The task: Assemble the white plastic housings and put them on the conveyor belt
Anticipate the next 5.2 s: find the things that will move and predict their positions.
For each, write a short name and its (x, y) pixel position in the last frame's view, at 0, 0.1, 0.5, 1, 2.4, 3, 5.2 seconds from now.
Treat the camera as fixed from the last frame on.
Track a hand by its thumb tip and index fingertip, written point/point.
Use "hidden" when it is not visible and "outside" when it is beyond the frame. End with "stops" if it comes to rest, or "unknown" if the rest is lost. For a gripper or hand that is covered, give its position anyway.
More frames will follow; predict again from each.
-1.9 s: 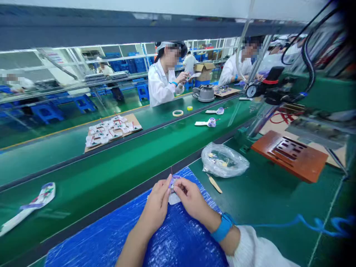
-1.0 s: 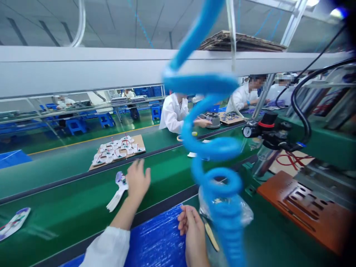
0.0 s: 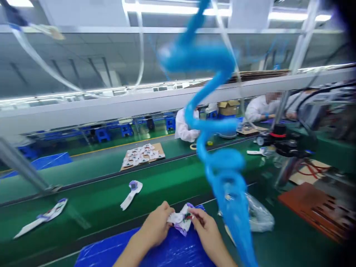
white plastic housing with purple end: (181, 219) (171, 223) (159, 227) (156, 220) (139, 238) (164, 222) (99, 200)
left hand: (168, 221)/(176, 212) (166, 232)/(174, 219) (184, 252)/(177, 226) (176, 240)/(170, 211) (171, 235)/(175, 221) (173, 229)/(177, 214) (147, 238)/(153, 236)
right hand: (190, 213)/(189, 210) (180, 223)/(178, 223) (180, 226)/(182, 225) (181, 219)/(182, 226) unknown

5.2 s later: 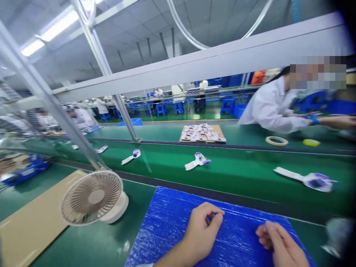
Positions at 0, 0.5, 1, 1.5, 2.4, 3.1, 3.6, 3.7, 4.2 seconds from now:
white plastic housing with purple end: (307, 179) (293, 174) (256, 169) (235, 216) (239, 222) (234, 222) (230, 221) (230, 221) (224, 219)
left hand: (223, 213)/(228, 215) (231, 199)/(241, 204) (238, 201)/(244, 200) (248, 223)/(237, 217) (247, 216)/(250, 207) (249, 218)/(256, 213) (250, 218)/(257, 211) (250, 218)/(256, 211) (249, 217)/(255, 214)
right hand: (267, 224)/(262, 233) (320, 173)/(321, 174) (272, 173)/(272, 178) (249, 219)/(247, 221) (257, 221)/(252, 226) (258, 222)/(254, 229) (258, 221)/(254, 230) (258, 221)/(253, 230) (261, 223)/(255, 229)

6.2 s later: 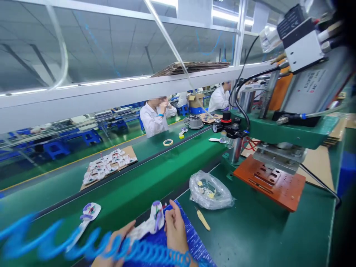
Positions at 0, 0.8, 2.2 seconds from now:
white plastic housing with purple end: (149, 223) outside (109, 260)
left hand: (131, 237)/(135, 219) (132, 245)/(138, 244) (138, 243)/(147, 228)
right hand: (164, 213)/(162, 207) (146, 235)/(145, 234) (144, 244)/(143, 251)

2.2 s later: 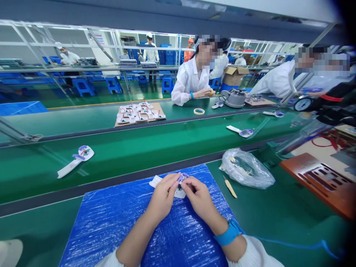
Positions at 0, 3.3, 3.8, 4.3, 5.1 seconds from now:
white plastic housing with purple end: (172, 185) (66, 161) stops
white plastic housing with purple end: (241, 131) (241, 131) (241, 131) (216, 132) (191, 175)
right hand: (183, 183)/(181, 188) (261, 179)/(245, 204) (255, 190)/(240, 212) (226, 124)/(223, 129) (199, 164)/(200, 170)

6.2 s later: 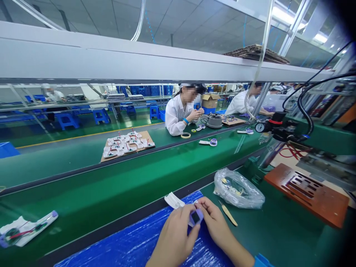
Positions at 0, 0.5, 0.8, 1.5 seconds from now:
left hand: (194, 224)/(197, 211) (187, 209)/(188, 199) (188, 210)/(191, 199) (189, 212)/(192, 199)

